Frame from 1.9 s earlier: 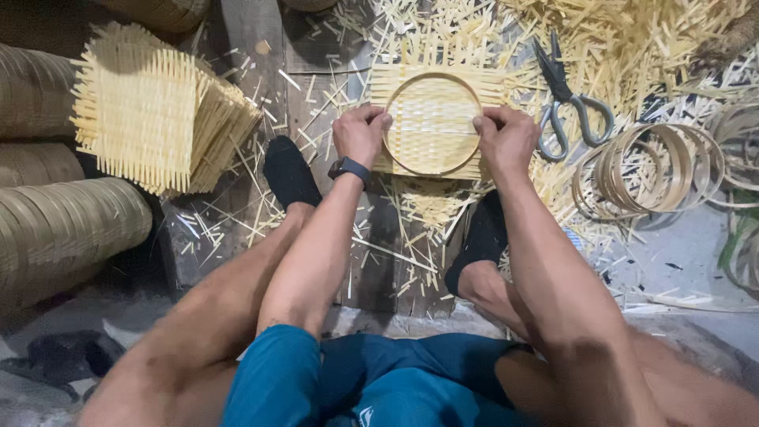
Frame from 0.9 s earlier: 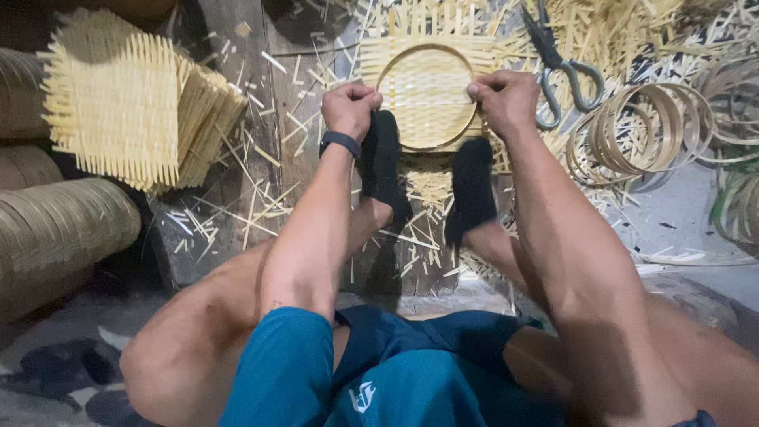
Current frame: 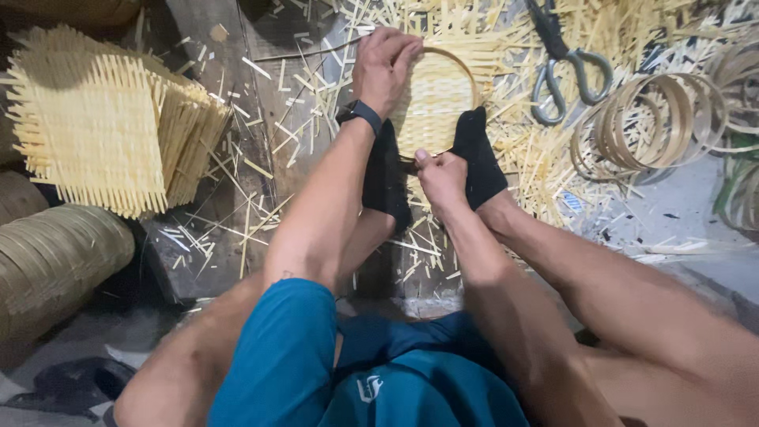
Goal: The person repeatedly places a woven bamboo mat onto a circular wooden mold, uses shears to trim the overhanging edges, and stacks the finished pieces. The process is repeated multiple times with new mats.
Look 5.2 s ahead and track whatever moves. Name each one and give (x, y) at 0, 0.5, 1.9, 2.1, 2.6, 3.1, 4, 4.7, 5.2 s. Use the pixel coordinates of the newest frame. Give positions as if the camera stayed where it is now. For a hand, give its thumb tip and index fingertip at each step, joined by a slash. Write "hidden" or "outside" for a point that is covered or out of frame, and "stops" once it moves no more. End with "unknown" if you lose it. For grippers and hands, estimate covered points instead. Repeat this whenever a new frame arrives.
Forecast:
large metal shears: (560, 56) (560, 56) (560, 56) (560, 56) (560, 56) (549, 72) (506, 84) (508, 81) (492, 78)
round dark wooden mold: hidden hidden hidden hidden (442, 91) (417, 89) (425, 93) (424, 92) (427, 101)
woven bamboo mat: (432, 102) (430, 100) (417, 102) (423, 98) (487, 96) (416, 41) (423, 46) hidden hidden
left hand: (416, 47)/(415, 42) (417, 48)/(415, 40) (398, 44)/(395, 54) (419, 65)/(407, 53) (417, 138)/(429, 131) (426, 124)/(415, 69) (415, 120)/(433, 69) (422, 135)/(422, 66) (416, 138)/(441, 71)
right hand: (419, 149)/(425, 167) (423, 147)/(423, 144) (446, 28)/(437, 45) (497, 6)/(474, 22) (606, 132)/(617, 131) (552, 125)/(570, 99) (503, 96)/(534, 83) (509, 106)/(537, 99) (502, 95)/(529, 81)

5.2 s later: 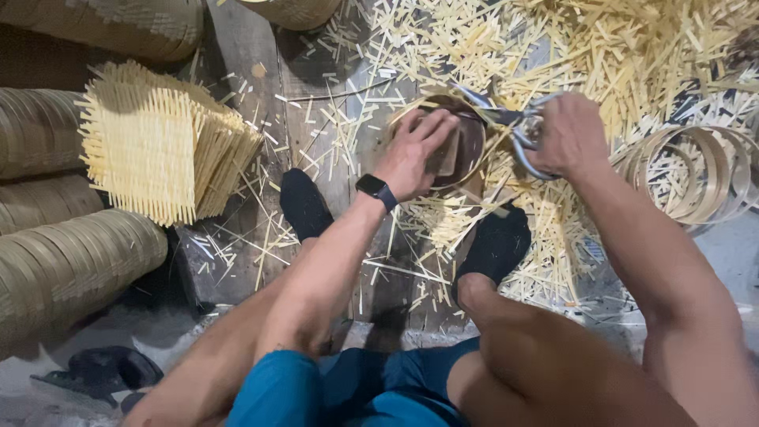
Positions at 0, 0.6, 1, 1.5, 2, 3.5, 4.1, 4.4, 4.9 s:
large metal shears: (515, 117) (510, 120) (506, 117) (518, 119) (515, 118) (572, 98) (581, 88) stops
round dark wooden mold: (440, 144) (437, 144) (438, 140) (437, 136) (438, 141) (452, 156) (458, 151) (458, 146) (488, 164)
thin bamboo ring: (439, 142) (436, 144) (436, 140) (436, 137) (437, 141) (451, 156) (457, 152) (456, 148) (438, 152)
left hand: (428, 176)/(454, 117) (435, 172)/(441, 112) (424, 172)/(451, 119) (449, 167)/(424, 106) (460, 177)/(454, 115) (414, 160)/(409, 168) (422, 174)/(427, 185) (426, 174)/(430, 179) (414, 136)/(412, 152)
right hand: (522, 137)/(553, 124) (532, 134)/(549, 118) (522, 131)/(549, 126) (529, 138)/(553, 127) (521, 137)/(552, 117) (559, 126)/(570, 96) (495, 167)/(499, 172) (499, 159)/(508, 159) (497, 164)/(501, 147)

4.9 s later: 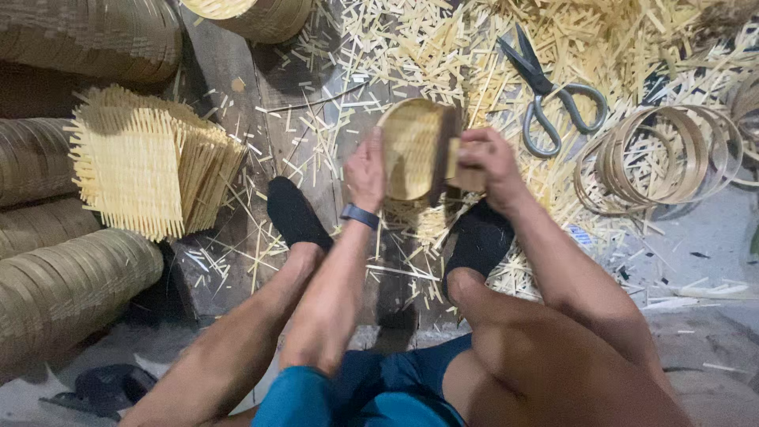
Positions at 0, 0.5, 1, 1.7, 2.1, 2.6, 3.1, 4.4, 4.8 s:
round dark wooden mold: (453, 157) (540, 120) (536, 115) (536, 111) (474, 103) (404, 129) (404, 129) hidden hidden
woven bamboo mat: (410, 149) (388, 133) outside outside outside stops
thin bamboo ring: (410, 149) (388, 133) outside outside outside stops
woven bamboo mat: (128, 163) (128, 163) (128, 163) (128, 163) (128, 163) (115, 160) (208, 134) (419, 131) (419, 131)
left hand: (383, 136)/(385, 152) (424, 171)/(420, 151) outside (222, 12)/outside (387, 105)/(377, 100) (206, 144)/(143, 123) (251, 170)/(251, 158) (325, 127)/(304, 113) (312, 126)/(296, 110)
right hand: (460, 156)/(465, 139) (513, 133)/(558, 97) (510, 127)/(555, 88) (511, 124)/(554, 90) (501, 101)/(486, 83) (460, 145)/(458, 149) (474, 122)/(457, 130) (681, 142)/(695, 141) (647, 127)/(646, 126)

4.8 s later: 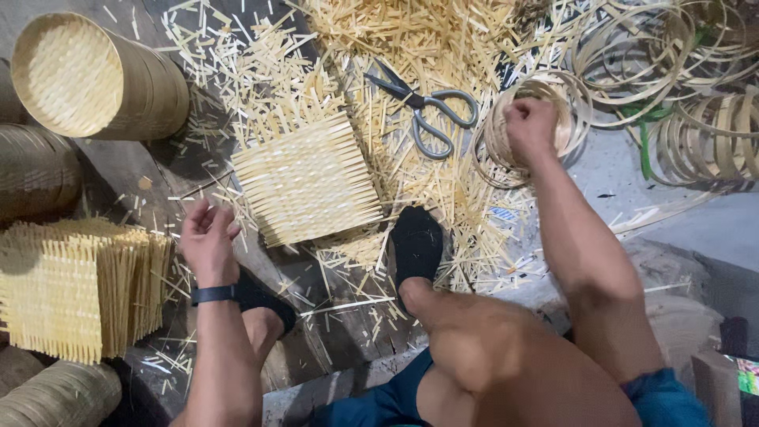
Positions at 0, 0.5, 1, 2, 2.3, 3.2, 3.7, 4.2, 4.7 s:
woven bamboo mat: (307, 179) (307, 179) (307, 179) (307, 179) (307, 179) (320, 186) (322, 184) (326, 182) (332, 187)
thin bamboo ring: (540, 116) (618, 71) (515, 124) (311, 230) (316, 234) (320, 187) (322, 185) (328, 185) (331, 192)
thin bamboo ring: (543, 121) (611, 75) (449, 122) stops
left hand: (225, 209)/(207, 201) (272, 183)/(250, 165) (336, 174)/(340, 145) (222, 213)/(253, 215) (247, 196)/(250, 219) (278, 203)/(272, 200) (284, 203)/(277, 201) (289, 203)/(280, 200) (297, 157)/(295, 150)
right hand: (507, 112)/(507, 111) (614, 81)/(626, 72) (562, 79)/(553, 85) (340, 159)/(341, 186) (323, 168)/(354, 192) (359, 174)/(361, 164) (359, 166)/(363, 159) (364, 166)/(368, 158) (341, 226)/(351, 240)

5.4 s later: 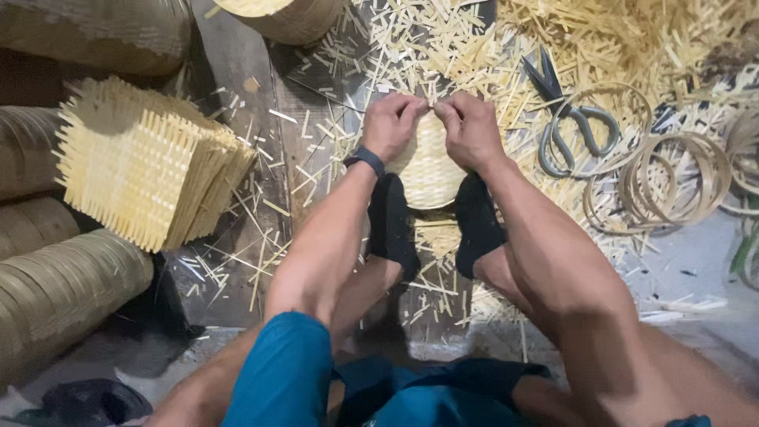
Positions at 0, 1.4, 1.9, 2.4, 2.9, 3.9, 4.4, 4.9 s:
large metal shears: (562, 109) (562, 109) (562, 109) (539, 110) (559, 180) (513, 125) (506, 127) (515, 127)
round dark wooden mold: hidden (475, 126) (421, 151) (437, 135) (451, 129) (456, 139) (445, 133) (440, 130)
woven bamboo mat: (429, 157) (503, 131) (455, 157) (468, 164) (488, 150) (460, 99) (443, 92) (428, 91)
thin bamboo ring: (429, 158) (486, 130) (424, 152) (440, 137) (452, 130) (456, 139) (445, 133) (440, 130)
thin bamboo ring: (601, 129) (693, 175) (642, 179) hidden hidden hidden hidden hidden
left hand: (420, 103)/(419, 105) (448, 164)/(456, 149) (429, 170)/(401, 129) (436, 165)/(439, 124) (466, 153)/(439, 106) (454, 174)/(465, 118) (463, 161)/(444, 104) (454, 163)/(451, 108)
right hand: (438, 105)/(440, 109) (606, 194)/(625, 173) (630, 171)/(638, 157) (527, 159)/(554, 139) (537, 192)/(558, 186) (516, 148)/(545, 137) (510, 147)/(537, 137) (519, 148)/(538, 141)

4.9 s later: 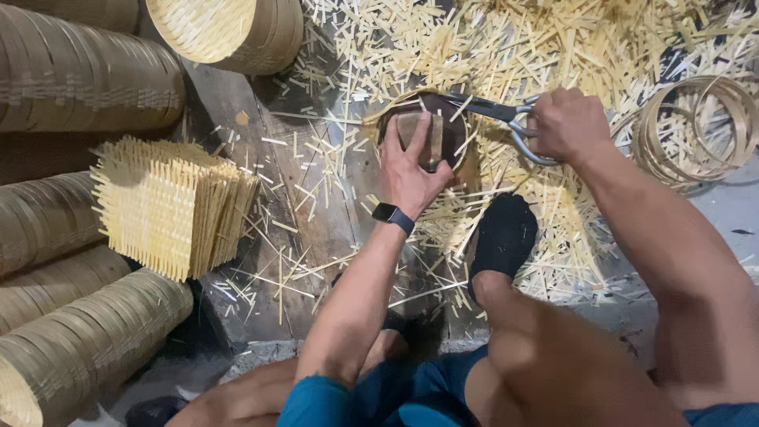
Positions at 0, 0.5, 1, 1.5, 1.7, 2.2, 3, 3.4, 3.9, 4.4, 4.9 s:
large metal shears: (510, 114) (501, 109) (488, 112) (496, 114) (476, 112) (481, 125) (483, 110) (568, 77) (565, 85) stops
round dark wooden mold: (422, 135) (425, 135) (430, 145) (423, 143) (422, 140) (415, 144) (426, 142) (429, 148) (440, 159) (448, 155) (446, 155)
thin bamboo ring: (422, 135) (425, 135) (430, 145) (423, 143) (422, 140) (415, 144) (426, 142) (430, 147) (441, 158) stops
left hand: (444, 165)/(428, 111) (435, 166)/(414, 108) (419, 178)/(431, 117) (440, 172)/(403, 114) (445, 167)/(411, 112) (440, 163)/(400, 114) (428, 181)/(422, 110) (413, 116)/(400, 98) (426, 121)/(420, 113) (411, 170)/(413, 174) (421, 185)/(427, 186)
right hand: (522, 133)/(543, 122) (514, 130)/(544, 118) (516, 125)/(538, 120) (518, 128)/(536, 113) (498, 132)/(529, 115) (491, 147)/(528, 134) (508, 128)/(535, 119) (560, 114)/(598, 85) (476, 140)/(485, 149) (491, 165)/(489, 168) (484, 178)/(485, 183)

